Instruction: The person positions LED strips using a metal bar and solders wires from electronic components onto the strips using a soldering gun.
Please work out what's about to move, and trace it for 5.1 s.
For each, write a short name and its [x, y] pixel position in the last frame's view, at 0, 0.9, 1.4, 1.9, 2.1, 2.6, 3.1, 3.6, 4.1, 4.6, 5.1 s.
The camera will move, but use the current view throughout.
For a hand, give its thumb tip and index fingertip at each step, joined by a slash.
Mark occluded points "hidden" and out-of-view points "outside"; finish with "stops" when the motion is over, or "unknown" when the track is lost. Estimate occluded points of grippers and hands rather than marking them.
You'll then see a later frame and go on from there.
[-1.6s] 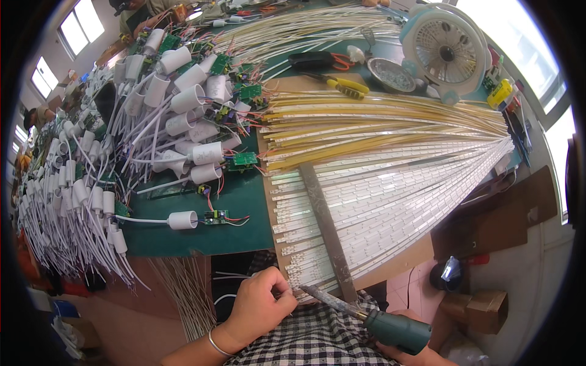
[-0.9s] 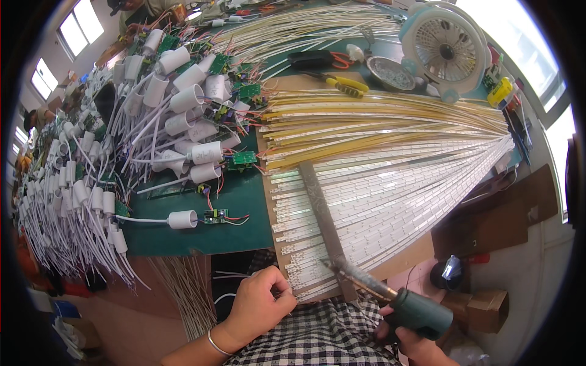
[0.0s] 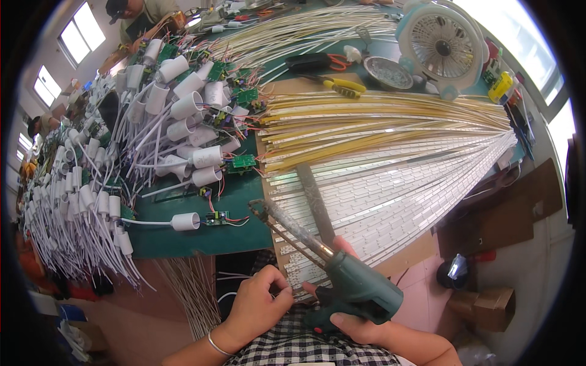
green soldering gun: [359, 288] [358, 286] [358, 287] [423, 317] [408, 326] [401, 325] [416, 324] [410, 322] [410, 318] [429, 293] [425, 286]
left hand: [288, 294]/[283, 286] [281, 307]/[282, 299] [290, 296]/[284, 290] [293, 294]/[285, 289] [292, 295]/[285, 289] [291, 295]/[286, 290] [293, 294]/[285, 289] [292, 294]/[285, 290] [291, 294]/[284, 288] outside unknown

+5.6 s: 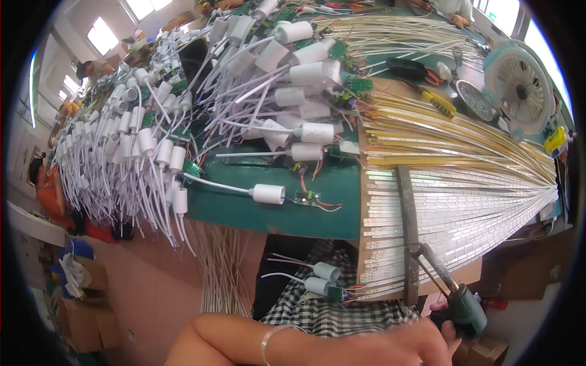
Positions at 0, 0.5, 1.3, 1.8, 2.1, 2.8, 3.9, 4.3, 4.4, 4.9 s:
green soldering gun: [465, 310] [462, 309] [453, 319] [443, 335] [440, 338] [428, 341] [426, 344] [422, 343] [421, 343] [451, 326]
white socket with cable and circuit board: [269, 194] [268, 197] [291, 253] [301, 268] hidden hidden hidden hidden hidden hidden
left hand: outside [322, 211]/[321, 205] [335, 283]/[338, 283] [345, 291]/[343, 287] [345, 291]/[342, 286] [344, 287]/[341, 282] stops
right hand: [447, 322]/[441, 306] [447, 321]/[438, 302] [434, 333]/[437, 305] [412, 343]/[420, 324] [407, 346]/[423, 321] [402, 344]/[416, 323] [398, 346]/[413, 326] [400, 345]/[411, 327] [400, 345]/[411, 328] [424, 338]/[430, 302]

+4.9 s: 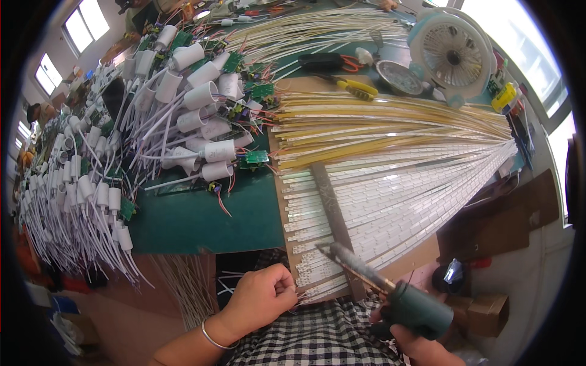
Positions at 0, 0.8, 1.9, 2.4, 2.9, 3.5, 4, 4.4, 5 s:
green soldering gun: [418, 310] [355, 284] [410, 296] [397, 331] [393, 330] [419, 289] [395, 282] [397, 282] [400, 284]
right hand: [388, 329]/[389, 290] [322, 313]/[341, 238] [375, 320]/[363, 271] [372, 334]/[379, 314] [370, 337]/[375, 318] [403, 320]/[385, 271] [375, 316]/[352, 259] [373, 320]/[356, 258] [375, 318]/[357, 260]

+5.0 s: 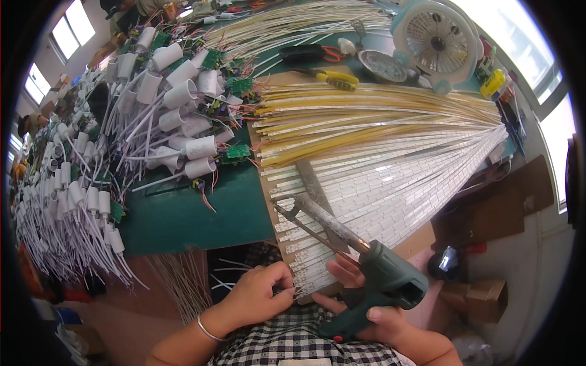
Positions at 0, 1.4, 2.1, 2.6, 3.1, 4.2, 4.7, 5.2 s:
green soldering gun: [392, 275] [419, 261] [447, 264] [441, 269] [419, 316] [394, 326] [389, 326] [399, 326]
white socket with cable and circuit board: [201, 147] [201, 147] [199, 148] [203, 210] [214, 250] [219, 266] stops
left hand: [291, 292]/[284, 285] [308, 264]/[295, 222] [258, 156]/[258, 139] [270, 227]/[271, 225] [280, 278]/[279, 277] [284, 284]/[278, 287] stops
right hand: [367, 311]/[347, 252] [399, 297]/[383, 237] [426, 294]/[415, 236] [418, 300]/[411, 247] [392, 332]/[388, 295] [369, 334]/[375, 311] [366, 333]/[372, 311] [372, 333]/[379, 310]

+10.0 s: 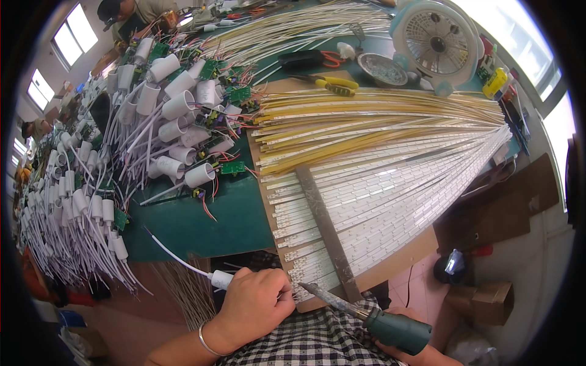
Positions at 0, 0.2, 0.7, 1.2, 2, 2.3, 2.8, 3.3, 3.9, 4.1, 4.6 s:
green soldering gun: [396, 330] [394, 330] [390, 330] [399, 327] [401, 324] [407, 320] [421, 299] [427, 293] [429, 296] [424, 293] [410, 299]
white socket with cable and circuit board: [223, 280] [223, 279] [223, 279] [224, 282] [226, 287] [227, 279] [234, 285] [251, 301] stops
white socket with cable and circuit board: [200, 176] [200, 176] [200, 176] [200, 176] [200, 176] [200, 176] [200, 176] [200, 176] [199, 175] [216, 218] [215, 231]
right hand: [372, 336]/[378, 314] [372, 336]/[376, 316] [368, 337]/[372, 319] [374, 332]/[380, 310] [381, 335]/[389, 309] [384, 332]/[389, 306] [403, 318]/[395, 295] [410, 311]/[396, 291] [412, 314]/[399, 293] [407, 309]/[394, 290] [384, 311]/[381, 295]

